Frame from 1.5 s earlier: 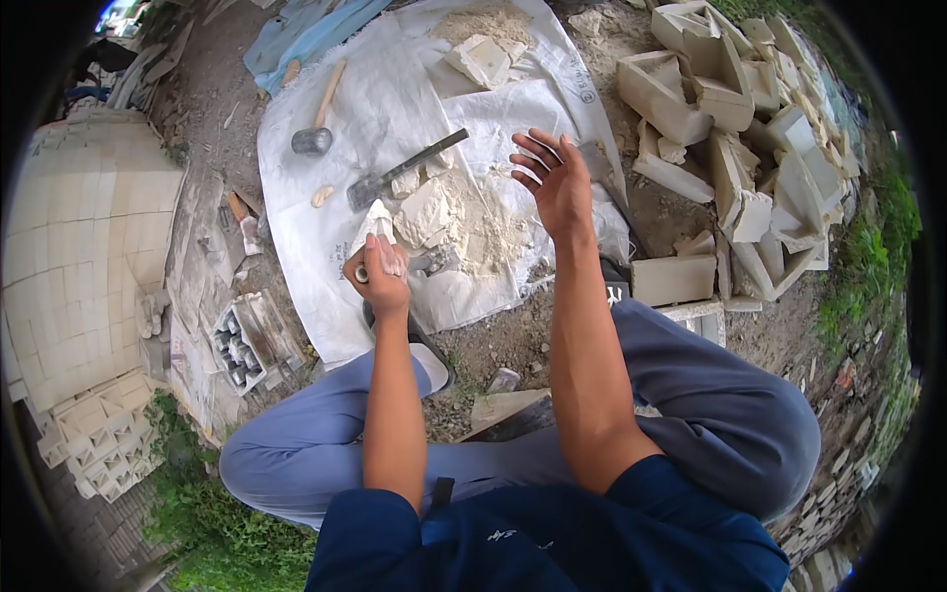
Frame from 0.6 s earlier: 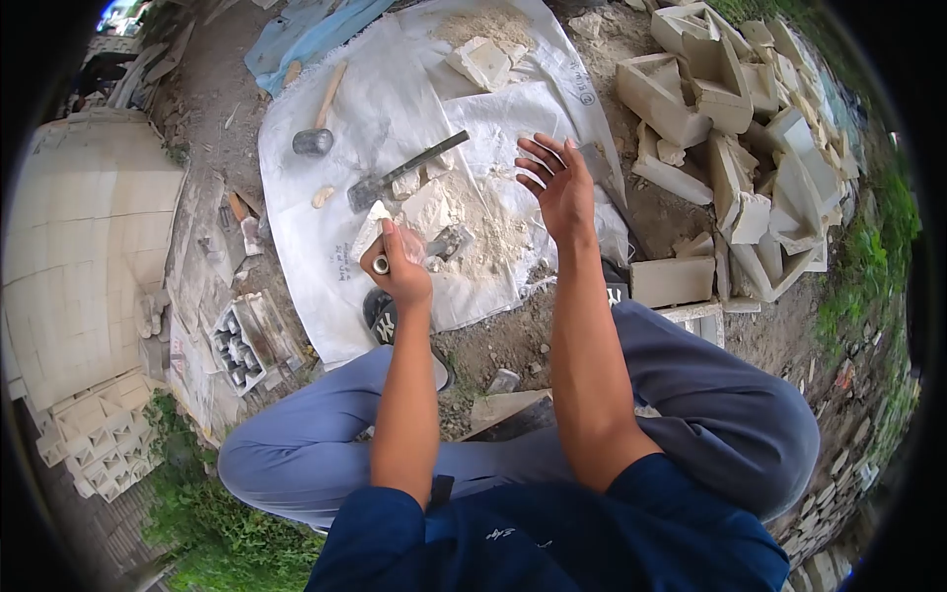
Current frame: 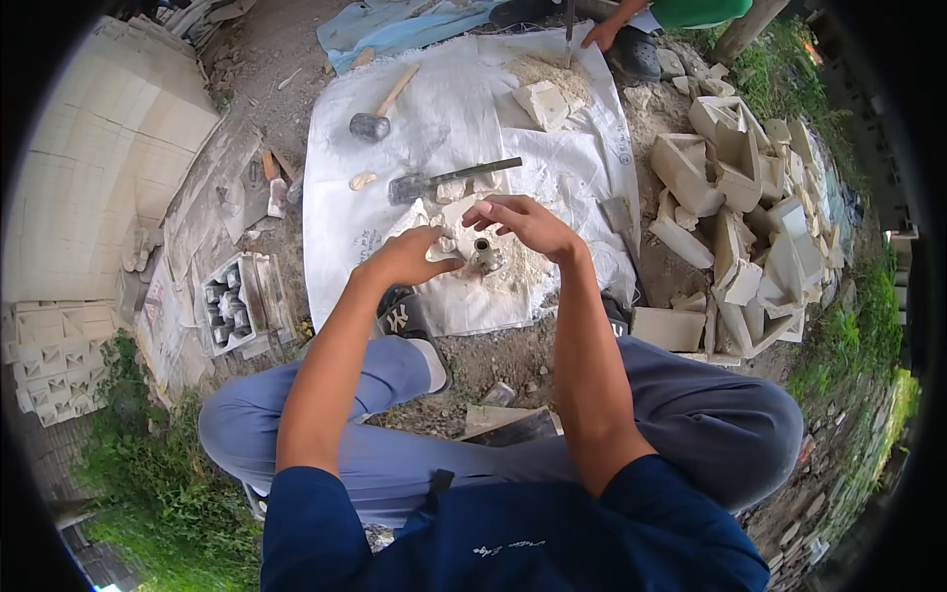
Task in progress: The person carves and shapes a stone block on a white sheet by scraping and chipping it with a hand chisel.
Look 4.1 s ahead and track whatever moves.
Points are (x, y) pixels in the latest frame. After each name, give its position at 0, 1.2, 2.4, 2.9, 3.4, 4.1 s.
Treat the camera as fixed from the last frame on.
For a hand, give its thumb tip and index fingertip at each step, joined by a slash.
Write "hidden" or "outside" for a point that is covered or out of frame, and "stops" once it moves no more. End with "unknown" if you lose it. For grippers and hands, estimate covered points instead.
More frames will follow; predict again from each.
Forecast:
metal chisel tool with pipe handle: (484, 255) (465, 245) (468, 244) (461, 250) (455, 258) (446, 261)
left hand: (462, 266)/(443, 235) (433, 345)/(434, 311) (423, 339)/(435, 312) stops
right hand: (481, 204)/(470, 222) (474, 189)/(484, 222) (465, 204)/(473, 236) (454, 209)/(469, 241) (446, 217)/(461, 245) (441, 213)/(453, 246)

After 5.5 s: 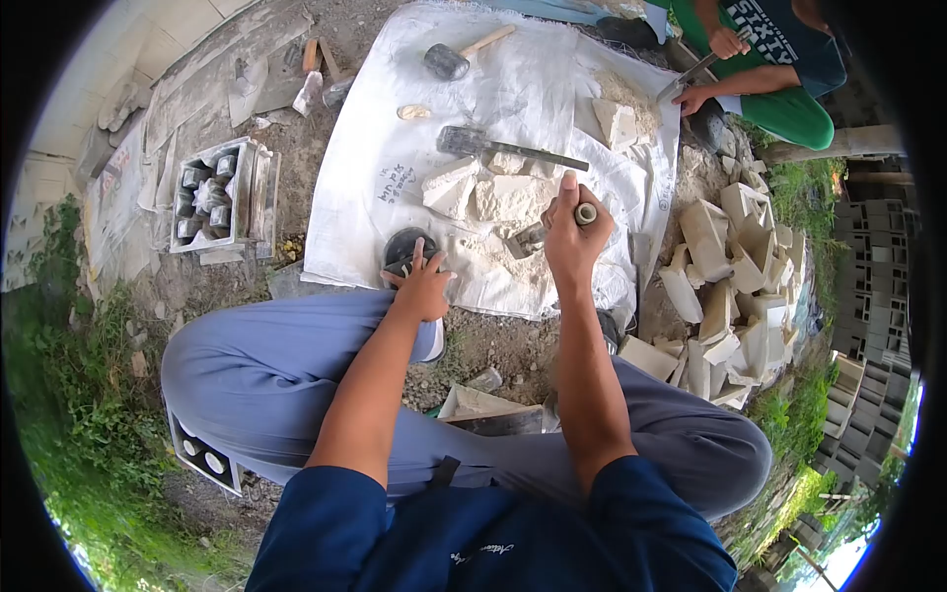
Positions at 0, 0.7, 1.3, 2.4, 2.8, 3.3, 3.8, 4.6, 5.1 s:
metal chisel tool with pipe handle: (547, 231) (540, 220) (551, 243) (565, 257) (578, 247) (562, 247) (574, 240) (541, 249) (565, 234)
right hand: (571, 176)/(562, 217) (552, 174)/(549, 208) (567, 202)/(561, 233) (572, 218)/(570, 250) (598, 194)/(589, 235) (575, 200)/(562, 238) (589, 187)/(580, 228) (581, 215)/(557, 246) (587, 203)/(581, 236)

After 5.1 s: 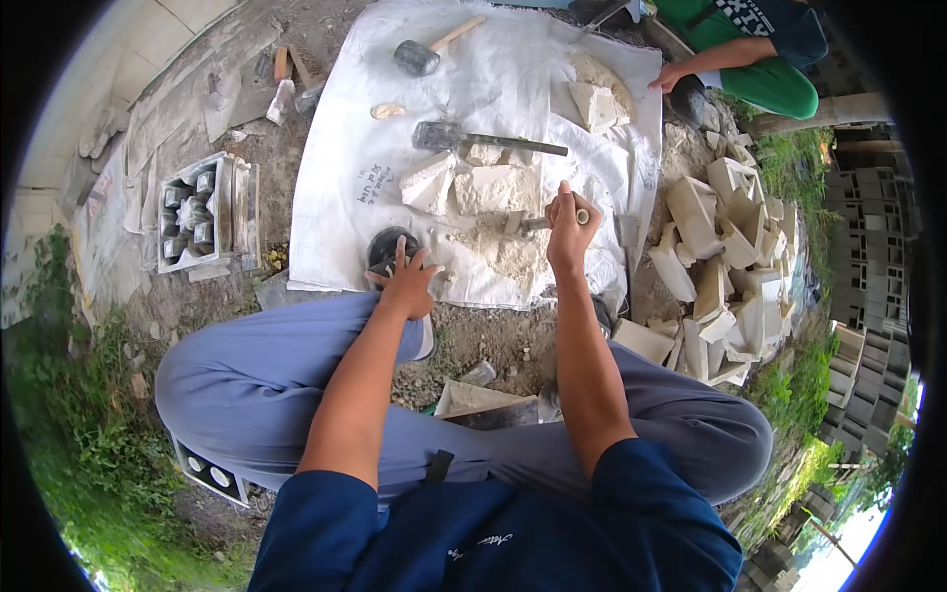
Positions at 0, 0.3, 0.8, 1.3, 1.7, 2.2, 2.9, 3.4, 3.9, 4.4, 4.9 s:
metal chisel tool with pipe handle: (545, 222) (543, 222) (560, 216) (566, 215) (584, 222) (631, 213) (633, 222) (554, 203) (524, 209) (527, 212) (540, 219)
left hand: (422, 298)/(440, 269) (427, 298)/(438, 271) (516, 288)/(514, 305) (492, 280)/(502, 293) (498, 274)/(505, 268) (495, 275)/(496, 272) (505, 291)/(511, 295) (487, 296)/(482, 306) (491, 296)/(483, 303) (494, 280)/(493, 286) (493, 285)/(475, 292)
right hand: (565, 189)/(561, 223) (539, 186)/(542, 221) (553, 181)/(556, 200) (563, 174)/(557, 194) (597, 175)/(574, 202) (659, 175)/(632, 199) (661, 179)/(642, 209) (583, 149)/(570, 191) (538, 162)/(528, 200) (542, 173)/(535, 206) (539, 187)/(536, 216)

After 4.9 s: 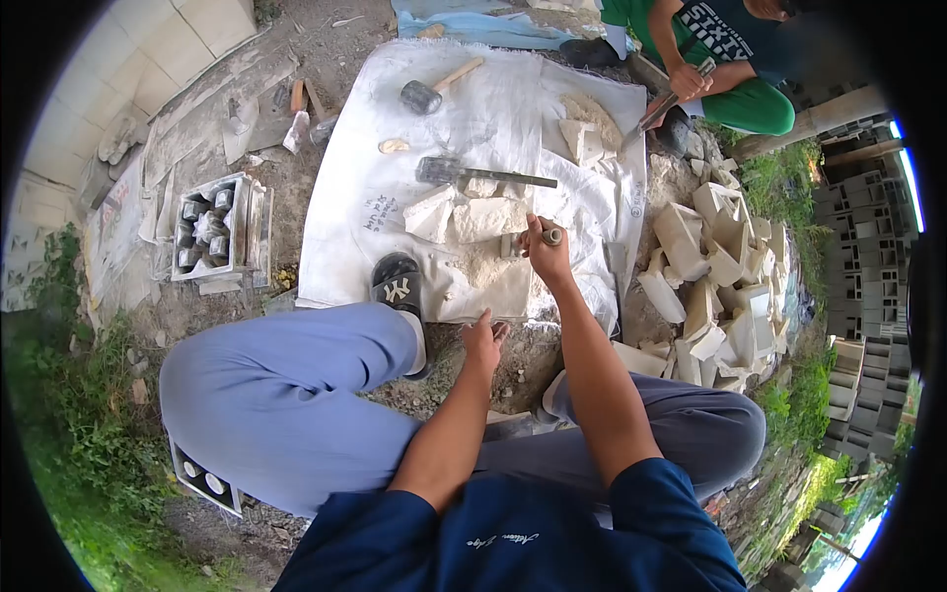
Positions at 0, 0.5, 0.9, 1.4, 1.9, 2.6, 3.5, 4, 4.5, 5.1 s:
metal chisel tool with pipe handle: (530, 241) (527, 242) (526, 236) (527, 234) (502, 235) (497, 241) (492, 238) (492, 235) (484, 229) (470, 252)
right hand: (528, 212)/(526, 239) (525, 213)/(521, 239) (522, 207)/(524, 236) (522, 201)/(528, 237) (487, 209)/(500, 238) (488, 212)/(499, 239) (484, 209)/(496, 237) (481, 206)/(490, 237) (471, 199)/(482, 229) (449, 235)/(466, 256)

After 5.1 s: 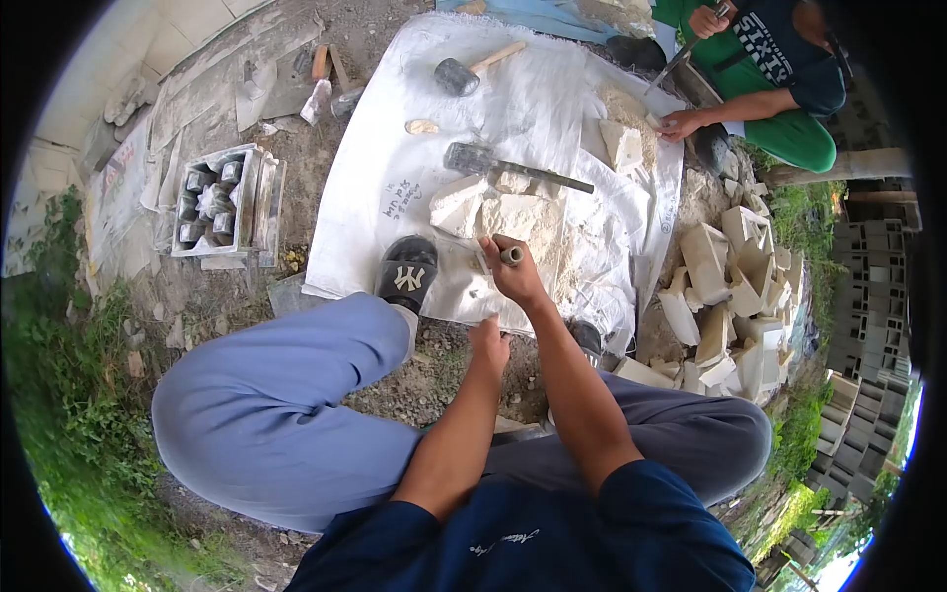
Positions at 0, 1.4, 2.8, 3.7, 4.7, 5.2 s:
metal chisel tool with pipe handle: (500, 259) (508, 252) (524, 249) (526, 247) (517, 255) (497, 251)
left hand: (494, 314)/(483, 313) (493, 312)/(481, 305) (488, 307)/(484, 307) (488, 309)/(484, 310) (476, 304)/(463, 311) (476, 304)/(464, 313)
right hand: (480, 239)/(495, 263) (489, 229)/(503, 258) (509, 222)/(512, 250) (520, 216)/(516, 246) (512, 225)/(514, 258) (483, 219)/(491, 253)

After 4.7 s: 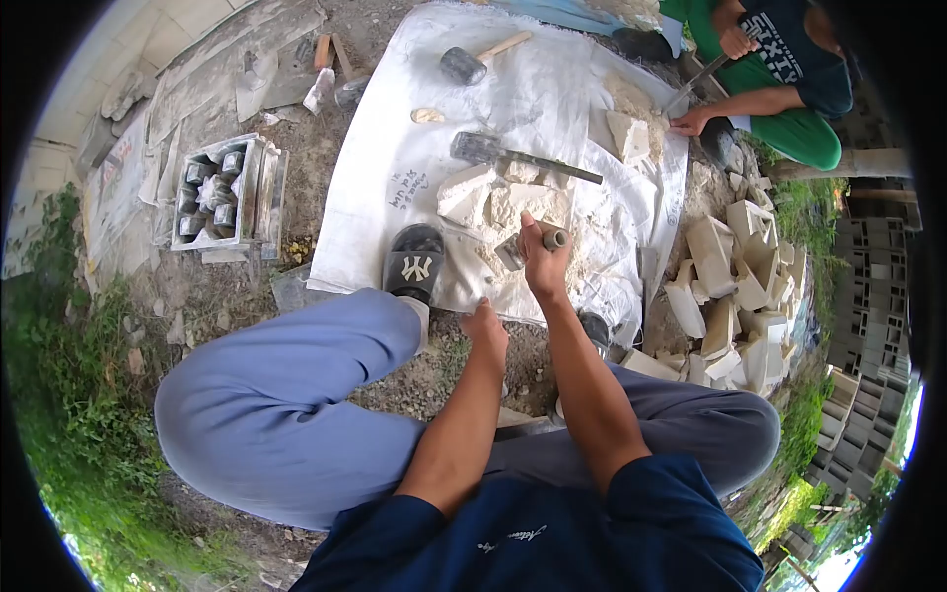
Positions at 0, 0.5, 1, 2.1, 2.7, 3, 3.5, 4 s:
metal chisel tool with pipe handle: (530, 246) (509, 241) (511, 239) (494, 253) (611, 226) (578, 241) (624, 228) (591, 220)
left hand: (484, 296)/(471, 302) (484, 295)/(471, 304) (486, 301)/(471, 310) (483, 296)/(469, 305) (511, 302)/(498, 306) (522, 308)/(518, 312) stops
right hand: (524, 215)/(527, 249) (495, 209)/(503, 243) (502, 204)/(508, 242) (470, 234)/(491, 257) (642, 187)/(633, 229) (583, 207)/(578, 237) (668, 202)/(643, 237) (613, 187)/(598, 217)

